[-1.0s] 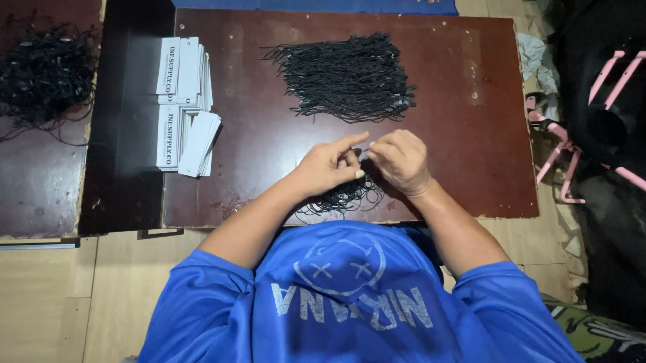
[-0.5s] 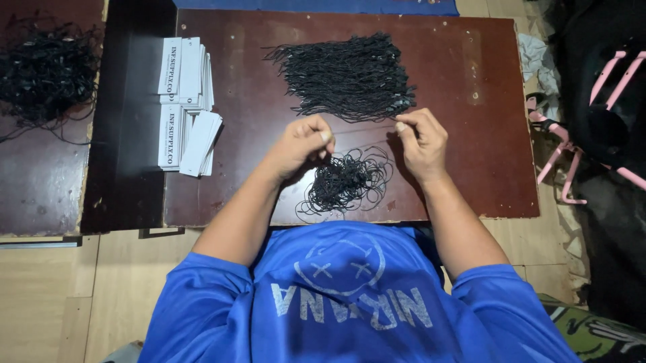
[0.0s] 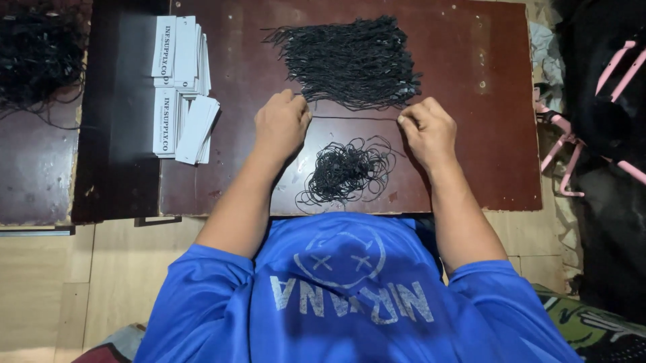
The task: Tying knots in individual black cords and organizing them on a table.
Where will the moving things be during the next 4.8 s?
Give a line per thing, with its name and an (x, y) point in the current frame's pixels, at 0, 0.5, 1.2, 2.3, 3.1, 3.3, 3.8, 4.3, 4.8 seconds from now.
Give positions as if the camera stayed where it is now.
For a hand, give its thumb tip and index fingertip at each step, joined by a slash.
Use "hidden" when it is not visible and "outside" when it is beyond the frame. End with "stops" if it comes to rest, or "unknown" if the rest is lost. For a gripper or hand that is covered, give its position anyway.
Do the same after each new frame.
single black cord: hidden hidden hidden hidden (376, 137) (378, 135) (372, 144) (372, 114) (358, 118)
small tangled bunch of black cords: (343, 171) (343, 171) (343, 171) (338, 160) (325, 156) (325, 160) (332, 170) stops
left hand: (308, 115)/(301, 114) (312, 110)/(312, 109) (322, 113)/(319, 108) (354, 164)/(345, 138) (322, 121)/(329, 118) (343, 129)/(334, 116) (378, 167)/(383, 126) (326, 121)/(330, 118) (311, 115)/(303, 115)
right hand: (401, 117)/(403, 115) (422, 111)/(414, 106) (412, 115)/(400, 111) (371, 156)/(371, 150) (415, 122)/(409, 119) (408, 125)/(405, 123) (377, 139)/(379, 139) (431, 113)/(430, 113) (404, 119)/(407, 118)

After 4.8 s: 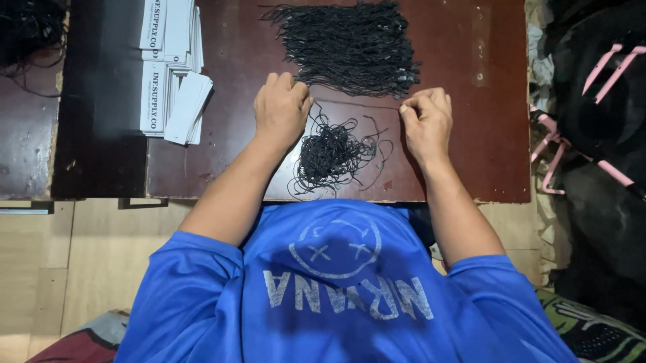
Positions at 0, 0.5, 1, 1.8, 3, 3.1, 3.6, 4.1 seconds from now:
single black cord: hidden hidden hidden (370, 157) (375, 118) (377, 121) (381, 103) (385, 109)
left hand: (309, 100)/(301, 99) (302, 101)/(305, 100) (318, 106)/(315, 105) (354, 157)/(342, 125) (336, 128)/(329, 108) (347, 141)/(344, 124) (349, 108)/(349, 104) (376, 121)/(371, 124)
right hand: (403, 108)/(406, 108) (416, 109)/(411, 105) (405, 114)/(400, 112) (376, 165)/(379, 156) (405, 105)/(398, 103) (400, 109)/(393, 107) (420, 88)/(419, 82) (402, 84)/(394, 83)

